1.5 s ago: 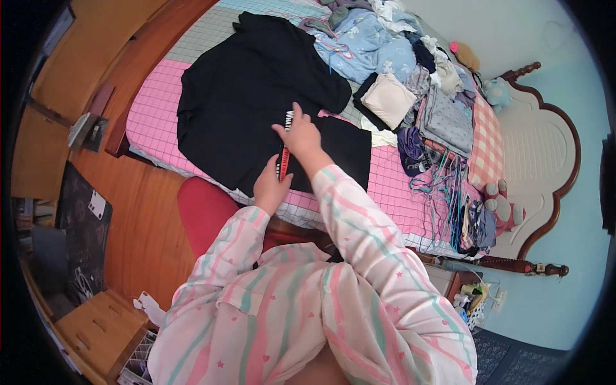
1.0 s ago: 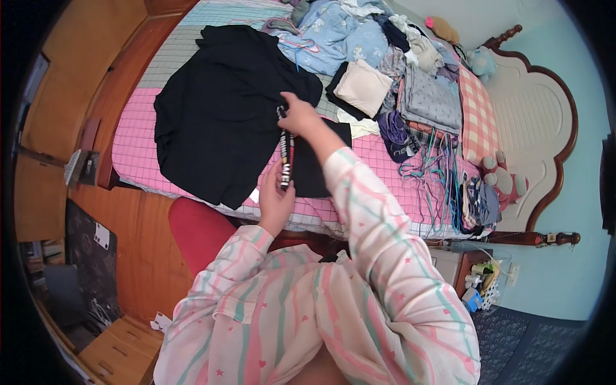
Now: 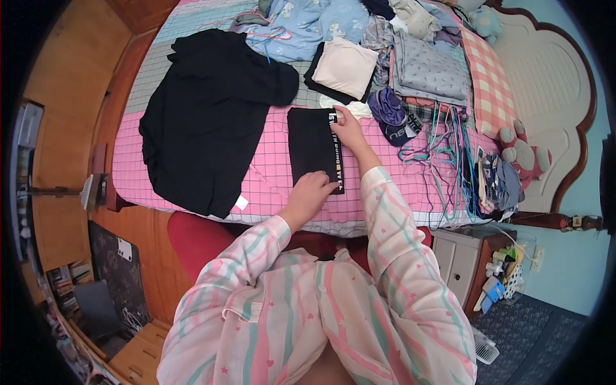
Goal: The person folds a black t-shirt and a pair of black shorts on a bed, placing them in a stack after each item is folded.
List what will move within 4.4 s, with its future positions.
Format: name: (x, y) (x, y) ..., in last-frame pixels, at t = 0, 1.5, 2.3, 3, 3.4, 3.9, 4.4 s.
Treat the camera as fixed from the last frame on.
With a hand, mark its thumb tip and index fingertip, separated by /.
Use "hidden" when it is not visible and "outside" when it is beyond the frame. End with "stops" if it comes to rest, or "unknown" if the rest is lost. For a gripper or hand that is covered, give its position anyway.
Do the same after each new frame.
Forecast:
black shorts with lettered waistband: (315, 149) (312, 147) (315, 150) (332, 160) (333, 157) (351, 71) (345, 72)
left hand: (329, 194)/(337, 184) (312, 164)/(308, 141) (302, 142)/(282, 122) (294, 167)/(275, 156) (305, 150)/(292, 151) (316, 64)/(306, 63) (322, 67)/(303, 70)
right hand: (330, 127)/(332, 109) (316, 141)/(319, 122) (325, 172)/(346, 154) (360, 156)/(377, 153) (352, 168)/(363, 162) (377, 89)/(386, 82) (343, 103)/(348, 74)

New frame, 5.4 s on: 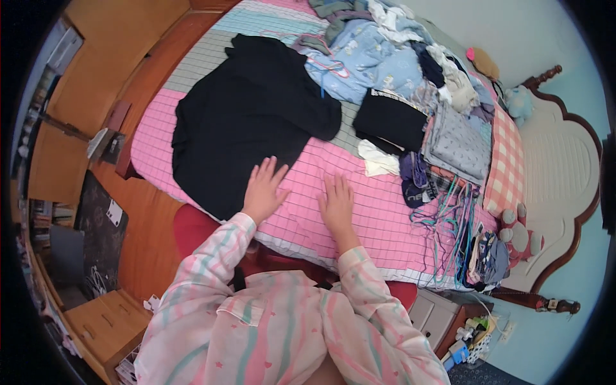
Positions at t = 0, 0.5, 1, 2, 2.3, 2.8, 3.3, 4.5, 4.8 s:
black t-shirt: (250, 120) (250, 120) (247, 124) (320, 223) (324, 232) (311, 218) (309, 220) (306, 211) (306, 212)
blue clothes hanger: (321, 90) (321, 90) (318, 90) (396, 220) (396, 239) (395, 230) (372, 235) (429, 223) (492, 223)
left hand: (289, 189)/(285, 165) (289, 192)/(288, 170) (289, 194)/(287, 171) (317, 208)/(324, 200) (334, 238)/(342, 230) (281, 206)/(284, 199) (299, 202)/(304, 194) (301, 206)/(297, 204) (298, 199)/(294, 197)
right hand: (323, 192)/(332, 173) (324, 121)/(329, 111) (325, 114)/(330, 106) (411, 242)/(416, 235) (384, 238)/(391, 230) (424, 227)/(417, 230) (402, 224)/(393, 226) (450, 231)/(446, 217) (464, 235)/(467, 227)

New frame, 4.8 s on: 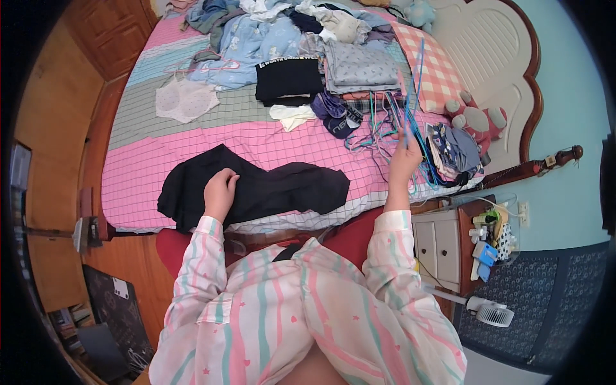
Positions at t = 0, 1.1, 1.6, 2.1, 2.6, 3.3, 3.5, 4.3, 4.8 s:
black t-shirt: (258, 191) (253, 191) (244, 197) (245, 193) (257, 206) (261, 115) (256, 164) (263, 190) (262, 190)
blue clothes hanger: (414, 104) (374, 127) hidden hidden hidden hidden hidden hidden hidden
left hand: (236, 177)/(233, 178) (237, 165)/(235, 166) (244, 179)/(245, 177) (234, 172)/(219, 162) (243, 185)/(250, 184) (158, 37)/(162, 5) (219, 156)/(216, 146) (259, 202)/(254, 183) (253, 184)/(253, 178)
right hand: (400, 132)/(399, 125) (354, 145)/(362, 138) (267, 184)/(259, 171) (271, 163)/(267, 168) (287, 182)/(283, 178) (377, 22)/(372, 7) (309, 140)/(306, 133) (280, 186)/(274, 176) (280, 184)/(288, 165)

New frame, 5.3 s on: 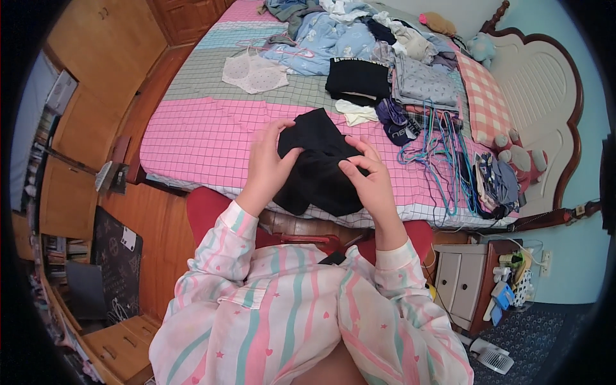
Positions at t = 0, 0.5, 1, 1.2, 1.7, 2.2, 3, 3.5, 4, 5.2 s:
black t-shirt: (321, 166) (334, 165) (319, 161) (319, 164) (336, 167) (311, 164) (347, 123) (315, 154) (304, 165) (336, 159)
left hand: (299, 150)/(296, 132) (325, 168)/(320, 162) (306, 147)/(301, 151) (300, 140)/(298, 145) (322, 167)/(316, 148) (299, 132)/(309, 132) (269, 135)/(276, 110) (278, 127)/(289, 128) (308, 145)/(304, 126) (272, 123)/(285, 120)
right hand: (337, 169)/(341, 166) (357, 154)/(357, 155) (329, 171)/(342, 161) (343, 159)/(346, 153) (367, 126)/(356, 131) (324, 177)/(333, 165) (507, 82)/(494, 81) (385, 141)/(398, 127) (333, 158)/(338, 154) (423, 137)/(425, 135)

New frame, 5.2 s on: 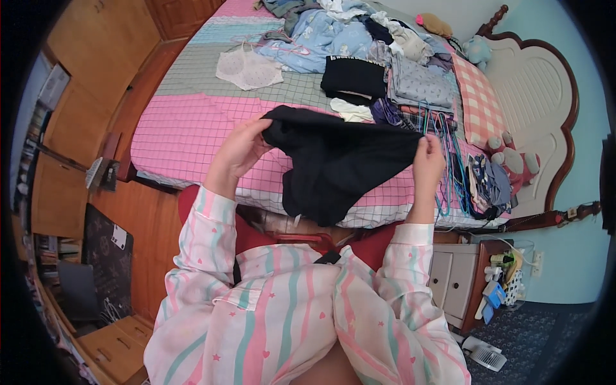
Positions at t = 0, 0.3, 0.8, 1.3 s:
black t-shirt: (332, 159) (307, 184) (334, 186) (332, 184)
left hand: (269, 121)/(282, 118) (297, 136)/(307, 135) (313, 176)/(317, 142) (306, 152)/(323, 152)
right hand: (419, 138)/(421, 136) (317, 165)/(330, 139) (375, 131)/(354, 133) (378, 137)/(369, 138)

